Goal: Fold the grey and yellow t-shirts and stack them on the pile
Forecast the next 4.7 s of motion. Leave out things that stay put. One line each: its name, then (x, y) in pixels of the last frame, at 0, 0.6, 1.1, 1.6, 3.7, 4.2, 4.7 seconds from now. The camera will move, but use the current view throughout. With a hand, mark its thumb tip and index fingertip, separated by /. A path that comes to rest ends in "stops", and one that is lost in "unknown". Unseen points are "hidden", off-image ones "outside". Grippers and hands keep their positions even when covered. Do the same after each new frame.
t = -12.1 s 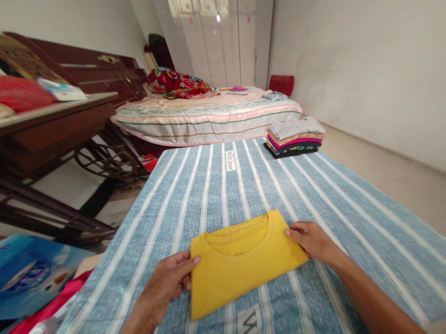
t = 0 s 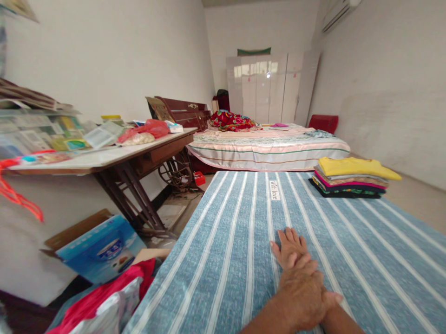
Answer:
left hand: (336, 292)/(328, 281) (314, 271)/(296, 236) (342, 314)/(306, 263) (325, 284)/(297, 251) unknown

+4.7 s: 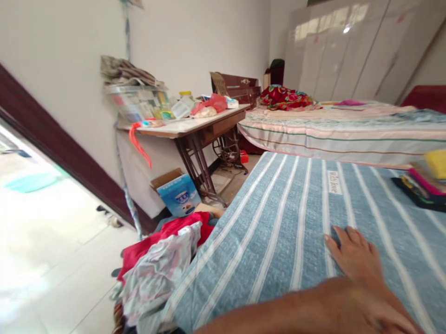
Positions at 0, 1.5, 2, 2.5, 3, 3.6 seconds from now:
pale grey shirt with pink stripes: (159, 271) (153, 251) hidden (370, 260) (354, 250) (373, 258)
left hand: outside (120, 182)/(123, 184) (247, 59)/(276, 134) (301, 221)/(302, 214) (284, 207)/(286, 208) (302, 214)/(303, 211)
right hand: (330, 238)/(336, 229) (331, 242)/(337, 233) (329, 237)/(335, 229) (364, 318)/(362, 302) (401, 301)/(394, 283) (434, 307)/(419, 303)

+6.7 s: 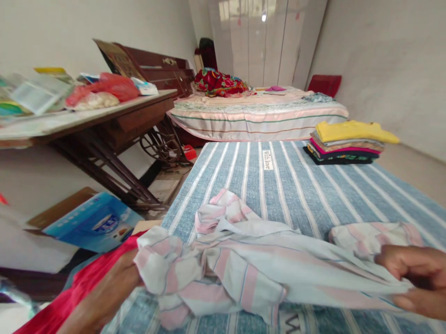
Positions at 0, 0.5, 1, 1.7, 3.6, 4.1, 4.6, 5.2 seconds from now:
pale grey shirt with pink stripes: (261, 264) (248, 156) (242, 171) (270, 200) (260, 216) (255, 195) (249, 194) (254, 198)
right hand: (388, 293)/(399, 293) (300, 131)/(306, 128) (261, 189)/(258, 184) (309, 195)/(307, 190) (321, 227)/(321, 229) (287, 163)/(288, 160) (276, 167)/(274, 165) (280, 171)/(273, 172)

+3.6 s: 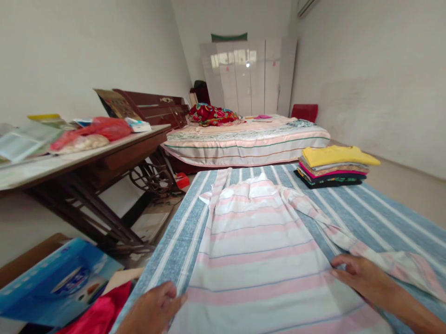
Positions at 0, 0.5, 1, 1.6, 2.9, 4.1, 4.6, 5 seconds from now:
pale grey shirt with pink stripes: (259, 260) (253, 228) (247, 229) (252, 233) (250, 226) (255, 225) stops
left hand: (187, 281)/(176, 297) (213, 198)/(210, 201) (178, 212)/(178, 211) (220, 200)/(222, 198) (215, 190)/(217, 187) (225, 193)/(230, 183) (253, 186)/(250, 193) (247, 196)/(243, 199)
right hand: (331, 268)/(331, 271) (283, 190)/(284, 186) (273, 194)/(270, 192) (277, 199)/(270, 200) (270, 189)/(272, 189) (273, 191)/(266, 188) (271, 192)/(265, 188) (267, 195)/(265, 189)

